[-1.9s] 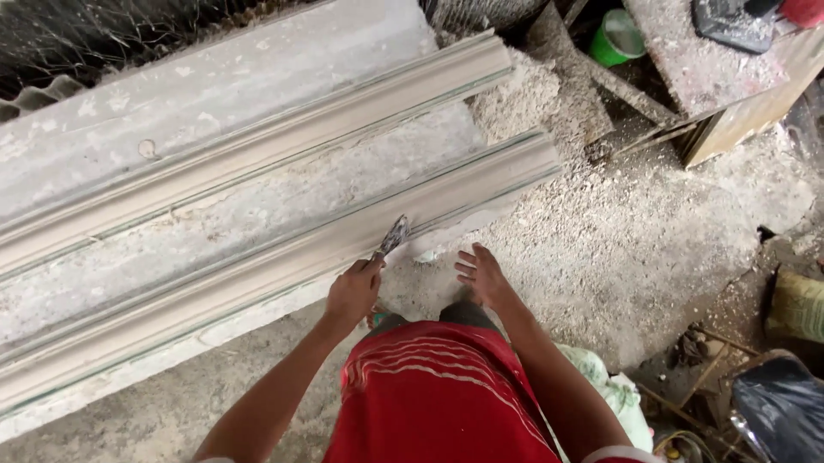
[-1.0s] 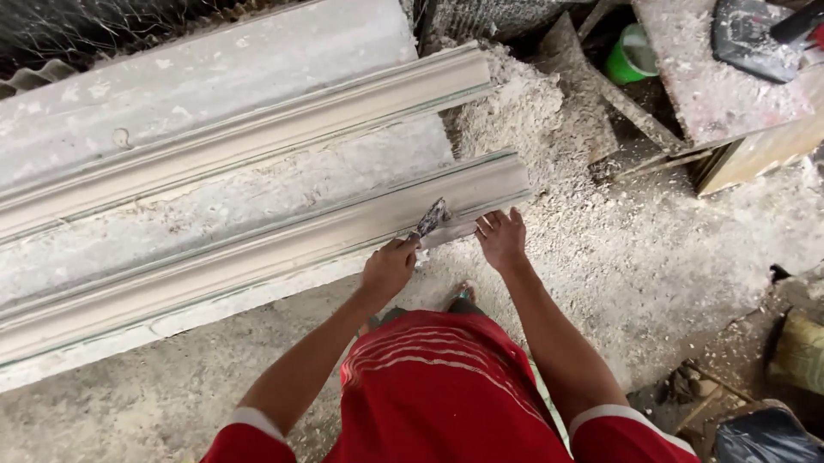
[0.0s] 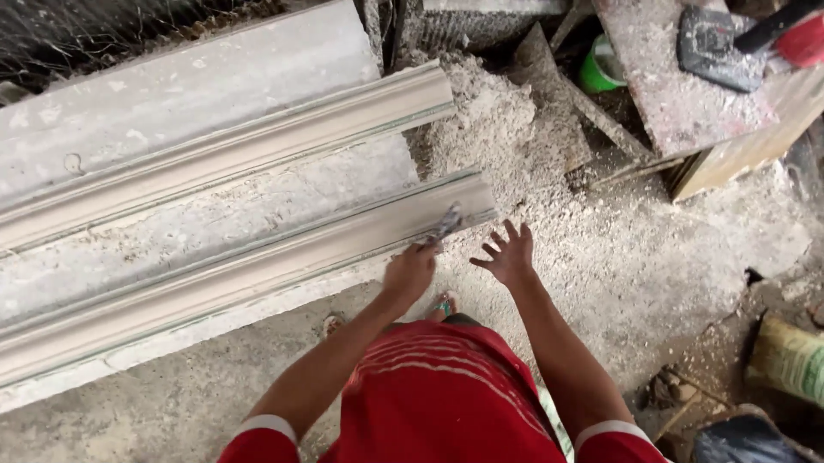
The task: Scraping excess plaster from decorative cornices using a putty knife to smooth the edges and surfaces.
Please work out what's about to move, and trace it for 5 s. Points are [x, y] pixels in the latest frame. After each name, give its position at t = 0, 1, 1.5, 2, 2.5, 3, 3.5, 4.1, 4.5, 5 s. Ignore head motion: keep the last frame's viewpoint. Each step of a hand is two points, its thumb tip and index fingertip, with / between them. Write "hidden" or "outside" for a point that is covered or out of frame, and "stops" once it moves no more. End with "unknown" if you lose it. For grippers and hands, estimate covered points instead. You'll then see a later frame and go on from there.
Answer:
metal putty knife: [442, 228] [490, 212] [351, 294] [330, 276] [304, 275] [305, 271] [234, 297] [76, 360] [1, 383] outside
left hand: [431, 259]/[437, 250] [479, 239]/[483, 234] [354, 326]/[352, 316] [378, 291]/[344, 284] [351, 278]/[317, 279] [334, 275]/[309, 277] [276, 300]/[247, 299] [120, 358]/[91, 360] [48, 382]/[23, 384] outside
right hand: [523, 222]/[505, 221] [529, 204]/[500, 203] [532, 210]/[544, 213] [362, 242]/[344, 229] [368, 247]/[345, 232] [367, 248]/[343, 233] [364, 249]/[343, 232] [193, 313]/[155, 311] [183, 314]/[148, 313] [149, 316]/[119, 314]

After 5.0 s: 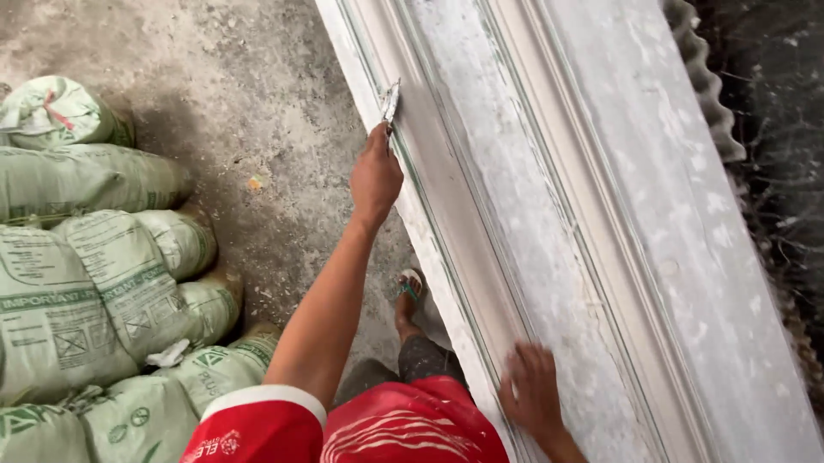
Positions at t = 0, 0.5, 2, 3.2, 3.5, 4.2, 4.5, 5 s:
metal putty knife: [389, 109] outside outside outside outside outside outside outside
left hand: [387, 158]/[385, 131] [339, 44]/[335, 14] outside outside outside outside outside outside
right hand: [502, 375]/[505, 351] [387, 109]/[390, 83] outside outside outside outside outside outside

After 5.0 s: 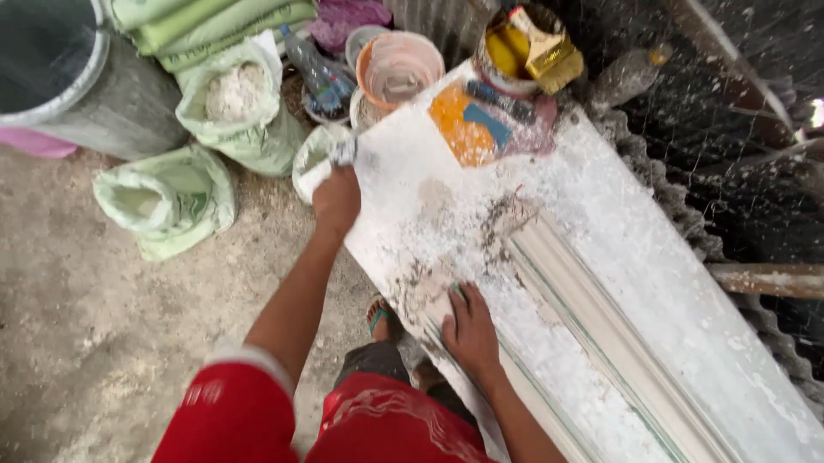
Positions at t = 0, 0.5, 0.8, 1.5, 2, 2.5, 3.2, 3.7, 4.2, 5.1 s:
metal putty knife: [341, 158] [331, 146] [362, 203] [419, 241] [400, 365] [491, 421] [451, 370] [427, 364] [457, 382] outside
left hand: [348, 185]/[347, 170] [332, 151]/[341, 151] [354, 215]/[366, 221] [412, 267]/[406, 245] [402, 383]/[399, 351] outside/[490, 443] [457, 409]/[448, 377] [423, 396]/[420, 370] [419, 389]/[433, 393] outside
right hand: [449, 311]/[454, 287] [448, 315]/[452, 288] [448, 314]/[453, 287] [478, 364]/[491, 340] [505, 413]/[516, 378] [537, 451]/[542, 415] [540, 453]/[550, 424] [531, 447]/[542, 417] outside outside

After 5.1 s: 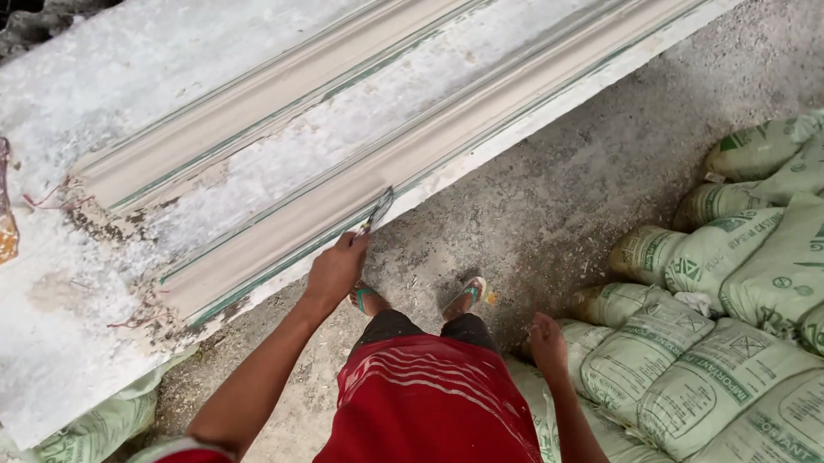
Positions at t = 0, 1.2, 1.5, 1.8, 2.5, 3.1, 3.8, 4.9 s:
metal putty knife: [375, 215] [628, 62] [583, 86] [640, 52] [664, 38] outside outside outside
left hand: [364, 250]/[371, 238] [609, 99]/[617, 84] [571, 122]/[578, 101] [628, 79]/[632, 68] [664, 63]/[665, 56] outside outside outside
right hand: [535, 324]/[537, 311] [620, 192]/[612, 182] [677, 236]/[670, 234] [698, 180]/[686, 180] [780, 85]/[759, 86] outside outside outside

